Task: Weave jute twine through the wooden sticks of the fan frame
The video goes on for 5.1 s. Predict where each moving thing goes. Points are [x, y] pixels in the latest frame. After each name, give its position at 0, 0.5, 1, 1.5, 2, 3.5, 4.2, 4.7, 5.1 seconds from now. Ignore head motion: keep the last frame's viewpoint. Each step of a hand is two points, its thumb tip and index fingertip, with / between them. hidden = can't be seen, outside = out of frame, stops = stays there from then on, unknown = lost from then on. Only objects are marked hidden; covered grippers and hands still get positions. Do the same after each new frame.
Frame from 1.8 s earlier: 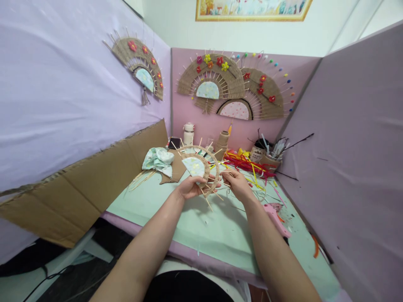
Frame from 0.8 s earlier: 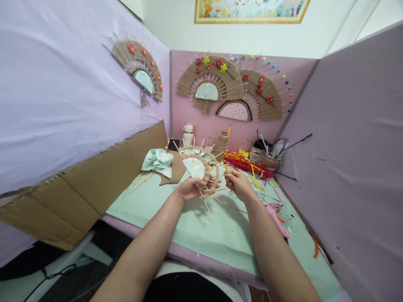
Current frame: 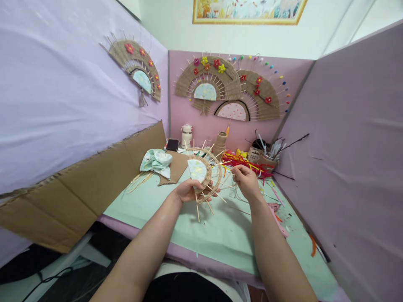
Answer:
semicircular fan frame with wooden sticks: [203, 170] [206, 173] [204, 176] [205, 179] [205, 183] [207, 185] [211, 192] [217, 197] [213, 204]
strand of jute twine: [231, 170] [225, 170] [222, 172] [229, 171] [236, 171] [232, 168] [242, 164] [230, 171] [223, 174]
left hand: [201, 189]/[212, 184] [203, 192]/[216, 183] [201, 171]/[207, 171] [202, 174]/[208, 174] [205, 178]/[208, 177] [206, 179]/[211, 181] [210, 188]/[216, 187] [214, 191]/[218, 190] [211, 175]/[215, 178]
right hand: [233, 168]/[233, 172] [224, 170]/[223, 174] [221, 169]/[221, 173] [230, 170]/[232, 172] [240, 166]/[242, 166] [230, 168]/[229, 169] [243, 164]/[241, 163] [224, 173]/[226, 174] [216, 177]/[218, 181]

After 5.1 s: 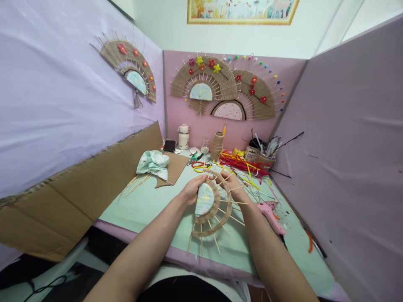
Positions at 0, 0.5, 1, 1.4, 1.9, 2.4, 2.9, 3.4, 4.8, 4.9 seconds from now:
semicircular fan frame with wooden sticks: [211, 205] [205, 215] [203, 225] [207, 220] [205, 213] [204, 216] [204, 221] [205, 222] [206, 214] [206, 214]
strand of jute twine: [220, 174] [221, 172] [222, 171] [214, 179] [213, 178] [211, 179] [212, 181] [214, 177] stops
left hand: [209, 176]/[213, 178] [217, 186]/[219, 190] [218, 196]/[222, 200] [216, 189]/[219, 191] [208, 182]/[208, 183] [204, 184]/[205, 179] [205, 177]/[205, 180] [207, 178]/[204, 186] [202, 175]/[208, 177] [208, 180]/[212, 179]
right hand: [214, 178]/[216, 182] [222, 173]/[221, 174] [224, 172]/[222, 172] [212, 182]/[212, 184] [213, 178]/[214, 182] [212, 181]/[212, 184] [212, 181]/[214, 184] [217, 177]/[218, 180] [215, 180]/[217, 185] [215, 179]/[218, 184]

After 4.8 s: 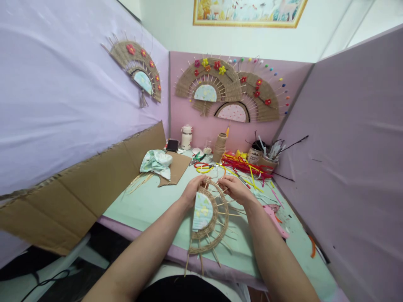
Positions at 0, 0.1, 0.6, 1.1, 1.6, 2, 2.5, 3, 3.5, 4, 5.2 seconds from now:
semicircular fan frame with wooden sticks: [208, 215] [208, 215] [209, 209] [208, 207] [207, 203] [211, 202] [209, 201] [206, 194] [203, 187] [204, 183] [198, 177]
strand of jute twine: [218, 181] [218, 181] [223, 176] [226, 171] [220, 179] [223, 177] [230, 173] [232, 169] [224, 171] [225, 175] [230, 169]
left hand: [205, 175]/[210, 178] [211, 181]/[215, 180] [206, 178]/[210, 174] [204, 176]/[208, 173] [200, 173]/[203, 169] [203, 178]/[211, 174] [201, 182]/[209, 168] [198, 178]/[201, 166] [192, 173]/[194, 159] [193, 171]/[199, 166] [200, 176]/[203, 168]
right hand: [218, 180]/[220, 185] [218, 180]/[220, 185] [224, 171]/[222, 180] [231, 168]/[225, 174] [220, 179]/[219, 183] [224, 177]/[221, 180] [233, 169]/[221, 180] [235, 165]/[229, 172] [227, 169]/[224, 177] [225, 173]/[225, 179] [234, 166]/[228, 172]

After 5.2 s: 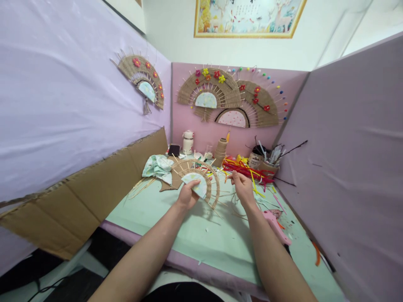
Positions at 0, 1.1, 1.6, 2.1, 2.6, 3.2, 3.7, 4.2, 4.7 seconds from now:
semicircular fan frame with wooden sticks: [200, 181] [193, 175] [188, 173] [182, 172] [180, 172] [178, 171] [175, 172] [180, 171] [188, 173]
strand of jute twine: [230, 174] [221, 181] [219, 179] [219, 179] [210, 186] [209, 181] [202, 192] [216, 182] [216, 183]
left hand: [201, 181]/[204, 173] [208, 185]/[211, 173] [204, 183]/[208, 171] [198, 177]/[197, 166] [194, 174]/[198, 167] [189, 172]/[193, 167] [187, 171]/[191, 168] [193, 172]/[196, 168] [200, 178]/[209, 178]
right hand: [234, 171]/[229, 177] [222, 179]/[220, 184] [224, 177]/[219, 180] [221, 179]/[220, 183] [210, 188]/[208, 191] [210, 186]/[208, 184] [203, 194]/[202, 197] [217, 180]/[217, 184] [217, 181]/[217, 185]

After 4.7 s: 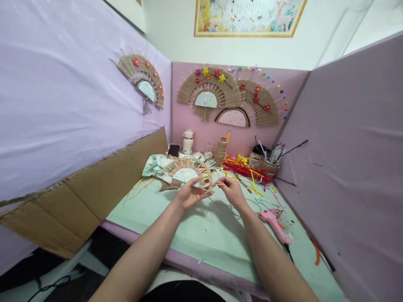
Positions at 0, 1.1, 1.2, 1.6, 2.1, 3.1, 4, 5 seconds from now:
semicircular fan frame with wooden sticks: [188, 173] [198, 176] [198, 176] [199, 177] [200, 179] [205, 183] [206, 189] [209, 194]
strand of jute twine: [216, 183] [223, 179] [221, 179] [221, 178] [228, 172] [224, 175] [227, 176] [239, 172]
left hand: [200, 178]/[209, 177] [204, 186]/[215, 182] [204, 187]/[215, 180] [202, 188]/[214, 181] [201, 188]/[214, 187] [204, 188]/[216, 184] [199, 194]/[216, 190] [202, 200]/[217, 202]
right hand: [217, 181]/[217, 184] [223, 178]/[222, 178] [221, 179]/[220, 179] [222, 179]/[221, 179] [230, 174]/[231, 171] [220, 179]/[221, 178] [226, 180]/[227, 177] [240, 172]/[242, 173]

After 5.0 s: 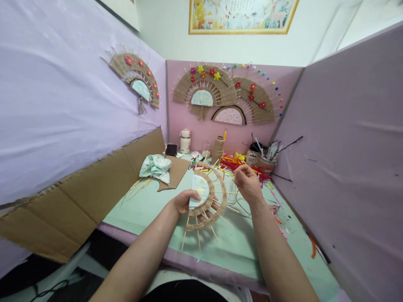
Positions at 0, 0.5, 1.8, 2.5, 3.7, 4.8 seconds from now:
semicircular fan frame with wooden sticks: [206, 193] [205, 195] [202, 208] [210, 215] [199, 231] [206, 227]
strand of jute twine: [236, 170] [223, 174] [230, 170] [219, 177] [217, 179] [213, 187]
left hand: [199, 199]/[214, 200] [197, 199]/[216, 200] [205, 189]/[207, 192] [209, 195]/[213, 195] [211, 192]/[213, 201] [211, 185]/[213, 196]
right hand: [236, 170]/[239, 171] [216, 179]/[218, 181] [229, 171]/[230, 171] [218, 177]/[220, 180] [218, 178]/[218, 180] [210, 191]/[211, 196]

